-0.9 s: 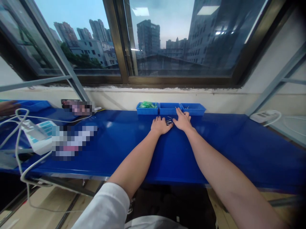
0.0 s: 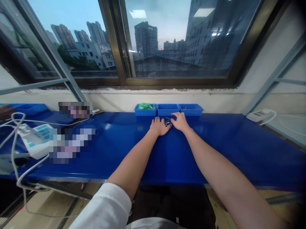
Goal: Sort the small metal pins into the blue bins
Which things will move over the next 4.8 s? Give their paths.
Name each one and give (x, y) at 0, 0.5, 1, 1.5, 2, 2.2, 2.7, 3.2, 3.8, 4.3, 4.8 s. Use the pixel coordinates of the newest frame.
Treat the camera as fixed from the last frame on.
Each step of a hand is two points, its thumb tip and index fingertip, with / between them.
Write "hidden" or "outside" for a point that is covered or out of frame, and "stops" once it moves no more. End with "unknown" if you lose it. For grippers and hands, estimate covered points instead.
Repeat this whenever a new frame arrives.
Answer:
small metal pin: hidden hidden hidden hidden (172, 122) (173, 123) (169, 119) (170, 117) (170, 116) hidden hidden
left hand: (172, 125)/(163, 119) (172, 124)/(166, 119) (173, 125)/(168, 121) (173, 125)/(169, 121) (173, 125)/(169, 122) (173, 124)/(169, 122) (168, 118)/(170, 119) (168, 117)/(170, 118) (167, 116)/(168, 113) (160, 119)/(160, 118) (173, 125)/(165, 118)

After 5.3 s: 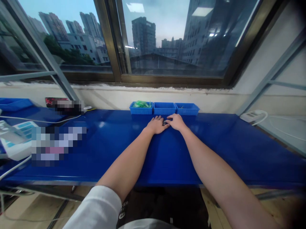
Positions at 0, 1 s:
left hand: (170, 125)/(164, 119) (165, 119)/(166, 118)

